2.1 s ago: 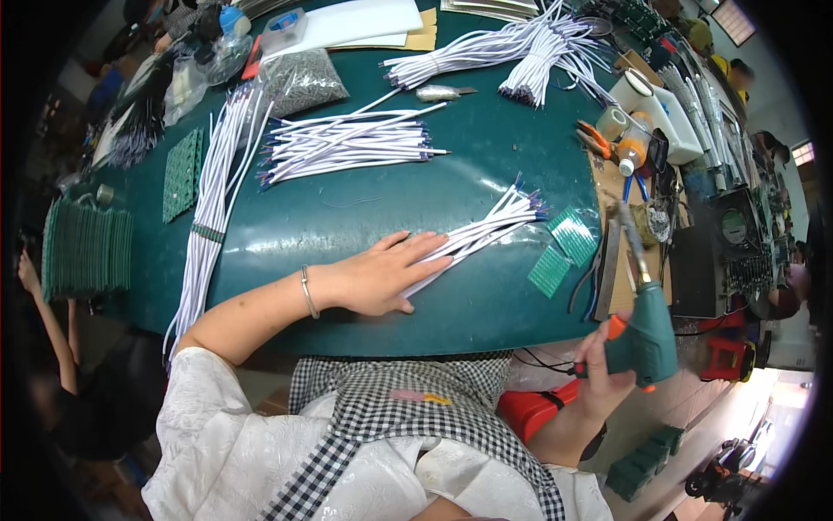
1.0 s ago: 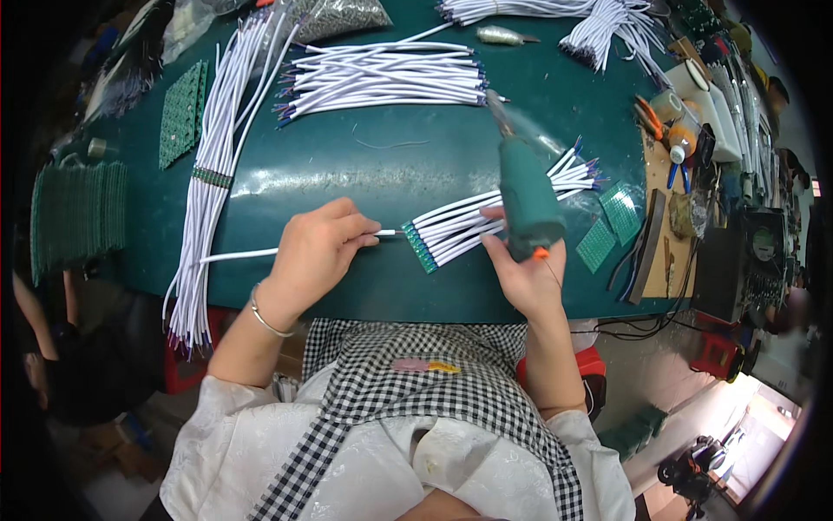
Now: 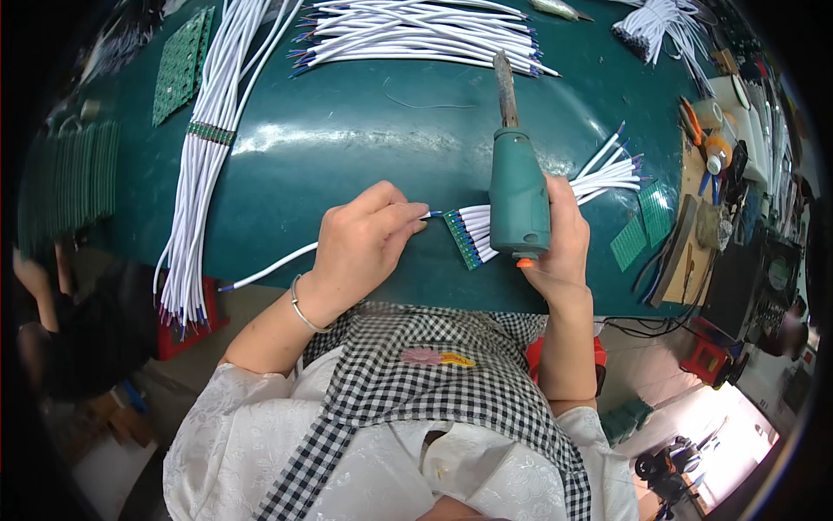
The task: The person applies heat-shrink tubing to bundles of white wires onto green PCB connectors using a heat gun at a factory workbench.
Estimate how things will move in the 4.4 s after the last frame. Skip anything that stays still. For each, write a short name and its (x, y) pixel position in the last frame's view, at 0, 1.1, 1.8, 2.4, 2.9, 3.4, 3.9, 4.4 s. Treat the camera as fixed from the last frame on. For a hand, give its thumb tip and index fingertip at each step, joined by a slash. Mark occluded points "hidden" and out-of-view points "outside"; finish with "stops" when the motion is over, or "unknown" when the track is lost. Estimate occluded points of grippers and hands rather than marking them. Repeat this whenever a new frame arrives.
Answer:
green soldering gun: (517, 189) (523, 178) (536, 182) (527, 181) (532, 181) (591, 292) (572, 301) (566, 304)
green circuit board strip with white wires: (479, 229) (479, 222) (486, 221) (483, 218) (485, 217) (511, 210) stops
white wire: (297, 254) (304, 247) (312, 254) (316, 246) (319, 245) (322, 245) stops
left hand: (419, 222)/(421, 212) (417, 218)/(428, 204) (430, 222)/(435, 208) (432, 212)/(441, 194) (431, 208)/(442, 194) (434, 215)/(434, 208) stops
right hand: (516, 222)/(529, 175) (525, 220)/(539, 164) (506, 219)/(540, 170) (505, 216)/(538, 167) (513, 222)/(538, 171) (543, 346)/(556, 285) (525, 341)/(533, 323) (521, 338)/(531, 313)

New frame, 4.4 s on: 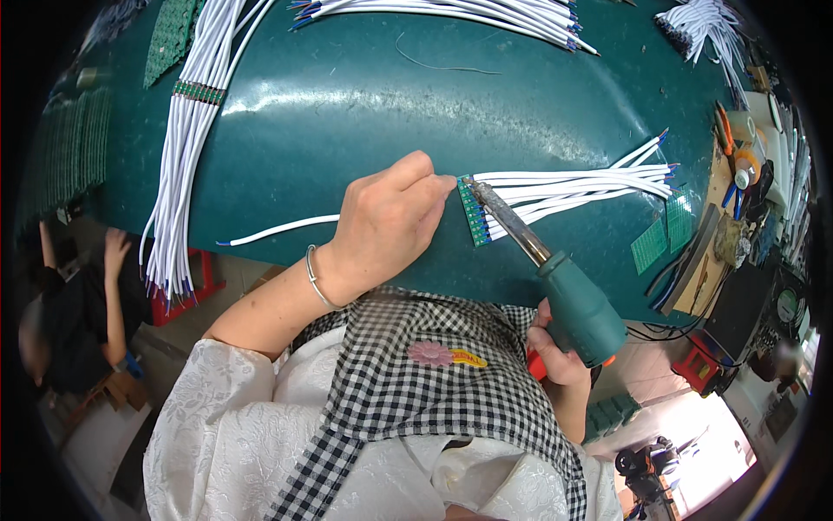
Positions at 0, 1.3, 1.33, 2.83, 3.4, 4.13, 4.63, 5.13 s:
green soldering gun: (577, 302) (647, 275) (648, 275) (551, 160) (554, 161) (547, 158) stops
green circuit board strip with white wires: (531, 197) (531, 197) (531, 197) (498, 200) stops
left hand: (441, 195)/(447, 184) (538, 29)/(533, 18) (538, 30)/(531, 19) (417, 193)/(422, 185) (417, 195)/(422, 188) (416, 194)/(424, 189) (419, 198)/(433, 188) (422, 188)/(433, 182)
right hand: (525, 332)/(538, 307) (566, 282)/(622, 240) (566, 284)/(622, 244) (529, 201)/(546, 163) (530, 200)/(549, 161) (512, 210)/(554, 151) (518, 207)/(550, 153) (524, 199)/(542, 165)

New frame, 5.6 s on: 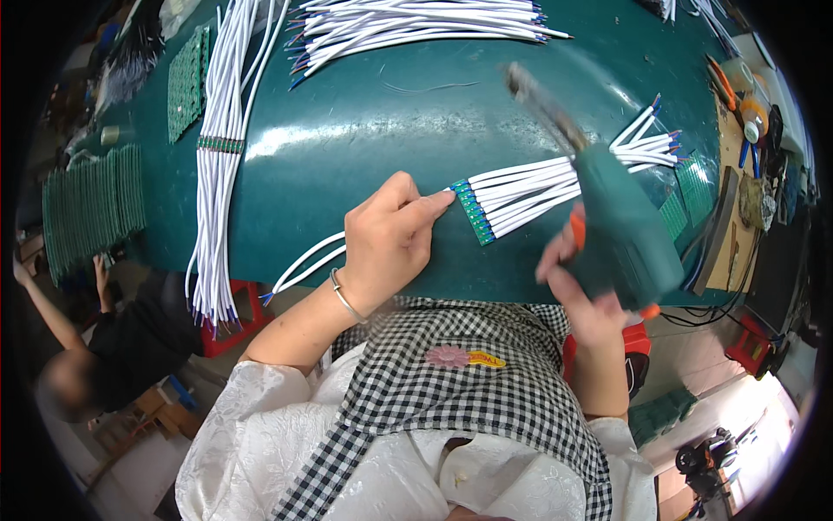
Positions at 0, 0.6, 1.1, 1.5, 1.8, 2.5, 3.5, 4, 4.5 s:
green soldering gun: (620, 221) (600, 297) (596, 299) (638, 297) (621, 298) (698, 292) (562, 157) (552, 154) (576, 151)
green circuit board strip with white wires: (521, 193) (521, 193) (521, 193) (521, 193) (521, 193) (521, 193) (508, 195) (506, 205) (510, 204)
white wire: hidden hidden hidden hidden hidden hidden (299, 245) (291, 256) (287, 260)
left hand: (433, 206)/(447, 192) (434, 208)/(453, 194) (433, 208)/(453, 194) (433, 210)/(452, 196) (433, 208)/(452, 194) (491, 63)/(485, 55) (435, 220)/(442, 212) (425, 220)/(433, 213) (425, 219)/(430, 213)
right hand: (537, 271)/(562, 205) (557, 342)/(565, 301) (550, 335)/(556, 316) (577, 343)/(596, 286) (563, 344)/(589, 279) (637, 338)/(661, 260) (537, 204)/(564, 152) (532, 192)/(554, 151) (535, 193)/(552, 171)

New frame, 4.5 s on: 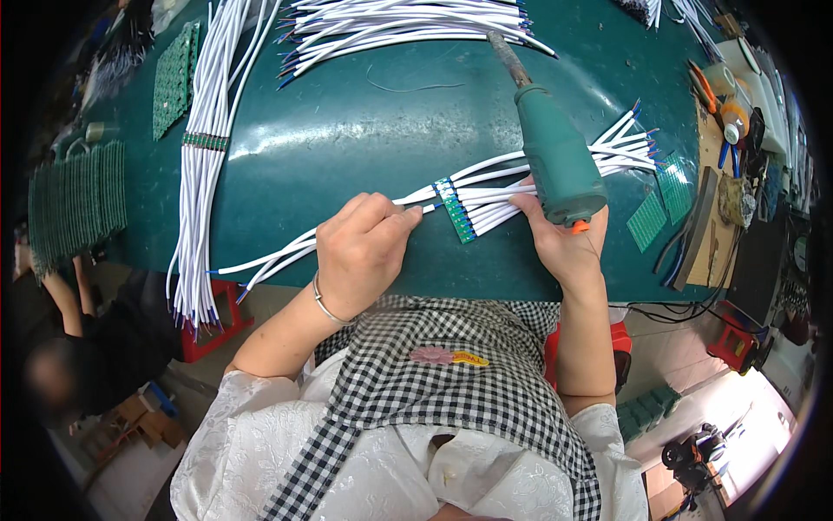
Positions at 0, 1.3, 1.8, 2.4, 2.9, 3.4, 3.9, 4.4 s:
green soldering gun: (557, 152) (596, 154) (610, 292) (591, 294) (589, 292) (598, 294) (624, 292) (768, 314)
green circuit board strip with white wires: (492, 203) (499, 202) (513, 190) stops
white wire: (271, 258) (287, 252) (310, 245) (300, 248) (307, 244) (307, 245) (309, 244) (299, 244)
left hand: (408, 218)/(414, 211) (415, 213)/(435, 195) (410, 218)/(442, 196) (413, 218)/(441, 196) (418, 215)/(441, 196) (423, 219)/(439, 197) (419, 213)/(444, 195) (416, 209)/(435, 194)
right hand: (516, 193)/(533, 171) (523, 204)/(542, 180) (560, 338)/(569, 286) (544, 339)/(555, 297) (541, 335)/(556, 293) (548, 336)/(560, 301) (561, 339)/(581, 276) (679, 311)/(730, 271)

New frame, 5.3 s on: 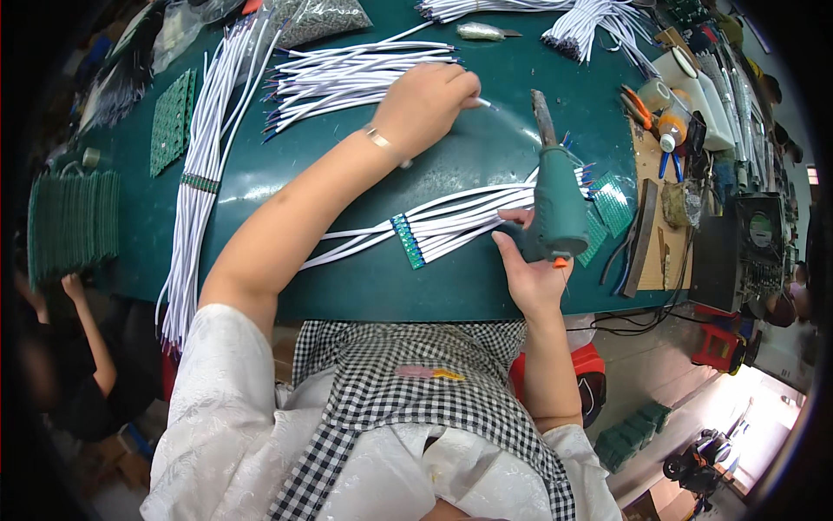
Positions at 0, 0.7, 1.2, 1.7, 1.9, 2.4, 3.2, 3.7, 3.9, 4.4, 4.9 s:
green soldering gun: (558, 202) (447, 196) (455, 190) (449, 191) (449, 191) (451, 189) (463, 188) (459, 188) (466, 190) (464, 190) (549, 306)
green circuit board strip with white wires: (462, 221) (421, 240) (423, 238) (421, 238) (420, 238) (424, 237) (431, 239) (430, 237) (432, 239) (432, 237) (460, 223)
white wire: (479, 102) (269, 267) (284, 268) (286, 268) (287, 267) (293, 269) stops
left hand: (471, 106)/(470, 96) (373, 255)/(379, 245) (380, 255)/(387, 241) (376, 256)/(384, 244) (376, 255)/(385, 242) (380, 254)/(388, 240) (383, 250)/(393, 234) (385, 250)/(396, 233) (386, 250)/(399, 234) (385, 248)/(400, 233) (379, 255)/(403, 235)
right hand: (496, 236)/(527, 202) (448, 234)/(453, 180) (445, 233)/(458, 175) (454, 235)/(455, 177) (459, 238)/(455, 178) (447, 235)/(456, 175) (438, 233)/(461, 175) (437, 231)/(459, 174) (438, 231)/(463, 174) (437, 232)/(462, 179) (507, 340)/(514, 328)

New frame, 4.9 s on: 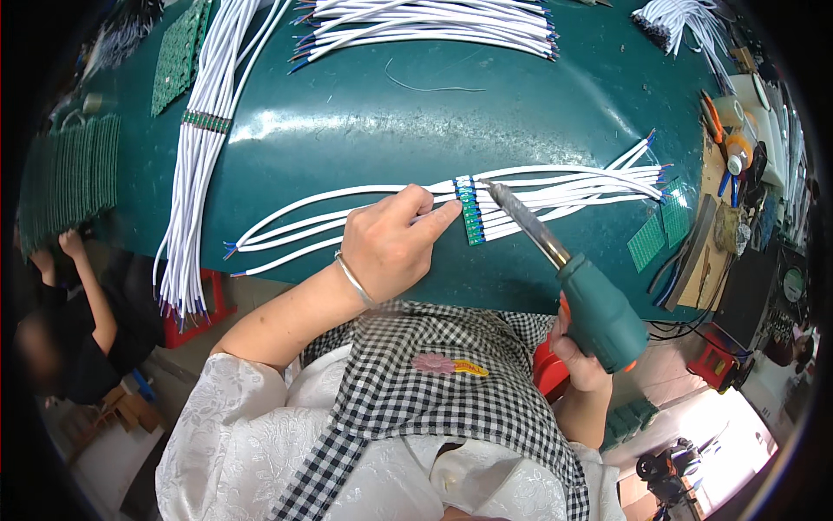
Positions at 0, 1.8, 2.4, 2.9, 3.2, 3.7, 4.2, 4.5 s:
green soldering gun: (599, 309) (628, 298) (672, 300) (663, 259) (558, 157) (526, 163) (542, 158) (546, 157)
green circuit board strip with white wires: (534, 199) (534, 199) (534, 199) (534, 199) (500, 201) (480, 204) (486, 206) (489, 206)
white wire: (323, 244) (329, 242) (382, 227) (382, 227) (382, 227) hidden hidden hidden
white wire: hidden hidden hidden outside outside (285, 256) (302, 259) (309, 261)
white wire: hidden hidden hidden (344, 73) outside (390, 14) stops
left hand: (421, 221)/(455, 202) (438, 221)/(445, 212) (487, 94)/(482, 86) (541, 30)/(542, 17) unknown
right hand: (549, 337)/(558, 324) (567, 351)/(579, 284) (606, 329)/(637, 265) (588, 276)/(631, 237) (532, 208)/(574, 152) (529, 208)/(547, 149) (533, 212)/(558, 147) (529, 211)/(561, 148)

